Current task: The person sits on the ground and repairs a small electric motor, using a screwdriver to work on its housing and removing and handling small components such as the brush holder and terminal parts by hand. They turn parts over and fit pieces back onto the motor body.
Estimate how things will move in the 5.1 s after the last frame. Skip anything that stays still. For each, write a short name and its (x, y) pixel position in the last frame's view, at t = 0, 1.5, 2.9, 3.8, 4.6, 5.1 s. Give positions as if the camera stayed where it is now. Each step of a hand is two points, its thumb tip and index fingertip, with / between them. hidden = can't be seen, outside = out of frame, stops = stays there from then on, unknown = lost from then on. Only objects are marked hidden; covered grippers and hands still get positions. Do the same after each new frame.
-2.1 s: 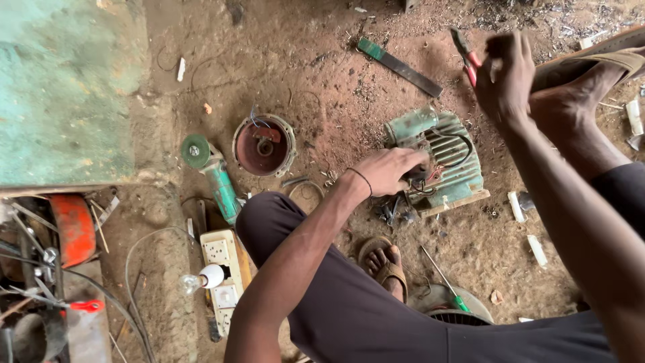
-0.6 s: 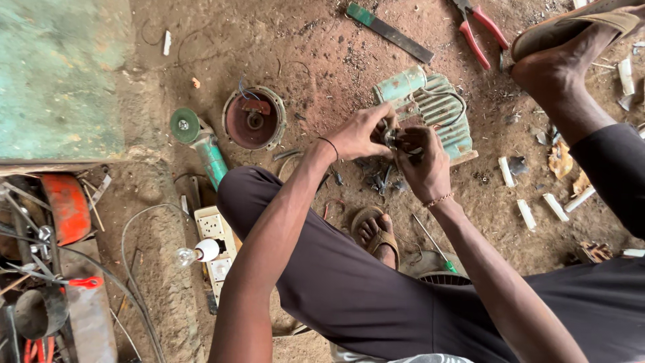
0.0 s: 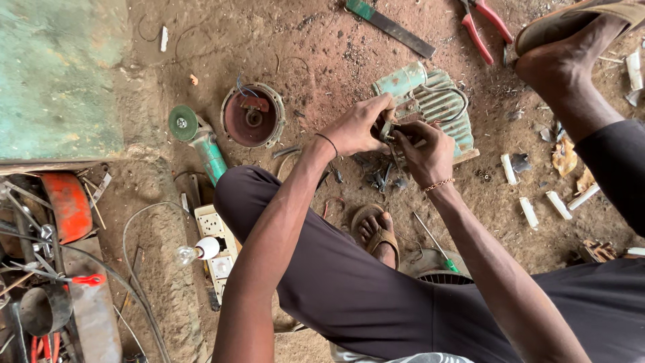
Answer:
small black terminal block with brass studs: (384, 129) (390, 140) (401, 146) (393, 152) (396, 148) (406, 144)
left hand: (387, 145)/(386, 116) (384, 148)/(403, 125) (391, 155)/(414, 132) (393, 169)/(399, 140) (404, 163)/(396, 137) (420, 152)/(399, 136)
right hand: (399, 136)/(402, 126) (400, 163)/(401, 149) (414, 166)/(417, 156) (534, 181)/(531, 169) (412, 155)/(423, 133) (412, 158)/(430, 134)

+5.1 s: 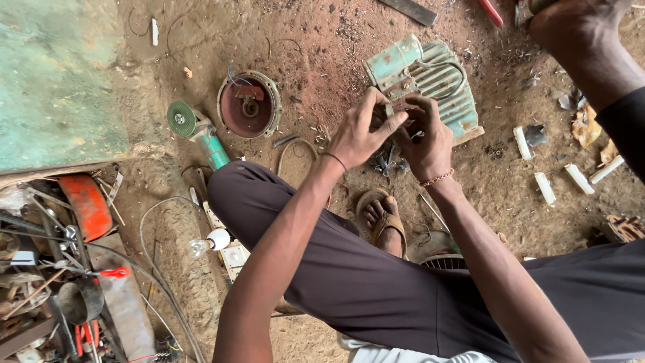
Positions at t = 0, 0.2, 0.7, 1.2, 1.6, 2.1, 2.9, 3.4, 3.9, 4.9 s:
small black terminal block with brass studs: (389, 114) (393, 117) (400, 121) (394, 127) (401, 125) (392, 127) (389, 124) (386, 120) (385, 131) (378, 133)
left hand: (400, 120)/(383, 107) (402, 138)/(394, 101) (392, 124)/(411, 101) (376, 117)/(408, 107) (382, 117)/(411, 107) (382, 123)/(405, 108) (382, 132)/(400, 107) (372, 117)/(395, 114) (383, 147)/(384, 117) (378, 151)/(388, 126)
right hand: (398, 128)/(412, 101) (398, 129)/(418, 105) (399, 128)/(423, 119) (398, 129)/(417, 121) (401, 130)/(412, 120) (393, 133)/(403, 126) (392, 137)/(400, 128) (392, 134)/(406, 128) (392, 135)/(401, 131) (393, 140)/(405, 134)

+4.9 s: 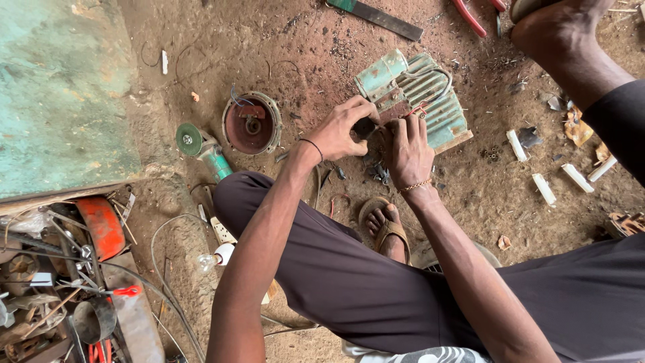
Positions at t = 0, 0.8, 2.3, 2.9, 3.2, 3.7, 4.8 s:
small black terminal block with brass studs: (365, 127) (369, 129) (368, 141) (366, 137) (367, 138) (365, 136) (372, 130)
left hand: (365, 145)/(374, 120) (373, 140)/(381, 117) (375, 157)/(370, 131) (368, 153)/(378, 126) (367, 150)/(377, 128) (364, 148)/(374, 128) (377, 142)/(382, 113)

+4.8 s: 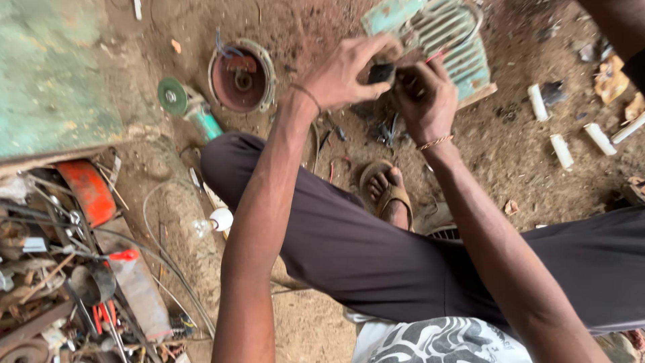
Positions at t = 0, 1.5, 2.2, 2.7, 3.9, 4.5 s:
left hand: (386, 88)/(394, 52) (371, 87)/(379, 63) (357, 79)/(376, 64) (369, 90)/(386, 68) (381, 85)/(397, 53) (367, 82)/(389, 66)
right hand: (396, 84)/(403, 74) (385, 80)/(393, 72) (384, 78)/(392, 70) (388, 79)/(395, 73) stops

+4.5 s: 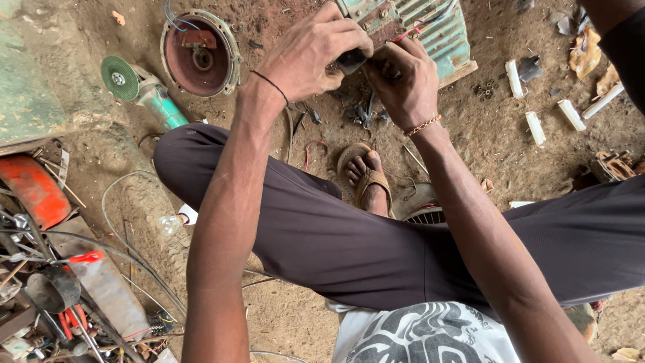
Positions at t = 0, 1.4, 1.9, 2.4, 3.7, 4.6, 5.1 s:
small black terminal block with brass studs: (351, 61) (349, 58) (351, 57) (340, 28) (344, 43) stops
left hand: (338, 70)/(362, 53) (345, 72)/(363, 43) (346, 76)/(362, 40) (352, 31)/outside (349, 48)/(359, 28) (343, 33)/(353, 18) (341, 29)/(354, 19)
right hand: (365, 67)/(375, 58) (367, 69)/(371, 56) (367, 65)/(373, 57) (381, 47)/(389, 40) (357, 50)/(358, 39) (360, 54)/(361, 37) (361, 47)/(361, 37)

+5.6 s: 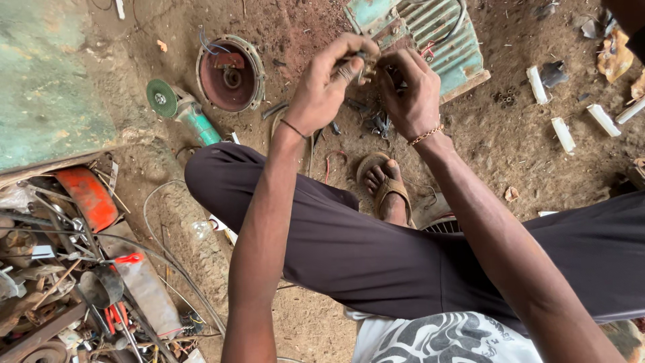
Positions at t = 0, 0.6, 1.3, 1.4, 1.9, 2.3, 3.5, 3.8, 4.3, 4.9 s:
small black terminal block with brass studs: (361, 69) (234, 30) hidden hidden hidden hidden (397, 22) (419, 41) (441, 41) (447, 52)
left hand: (359, 61)/(374, 57) (204, 23)/(228, 12) outside (537, 25)/(545, 27) outside outside outside (408, 16)/(441, 6) (429, 19)/(464, 25) (431, 34)/(466, 36)
right hand: (371, 60)/(375, 55) (426, 52)/(420, 43) (497, 68)/(498, 56) (489, 70)/(493, 57) (505, 56)/(512, 44) (524, 44)/(530, 30) (511, 39)/(514, 29) (488, 47)/(493, 32) (450, 66)/(455, 45) (456, 59)/(469, 62)

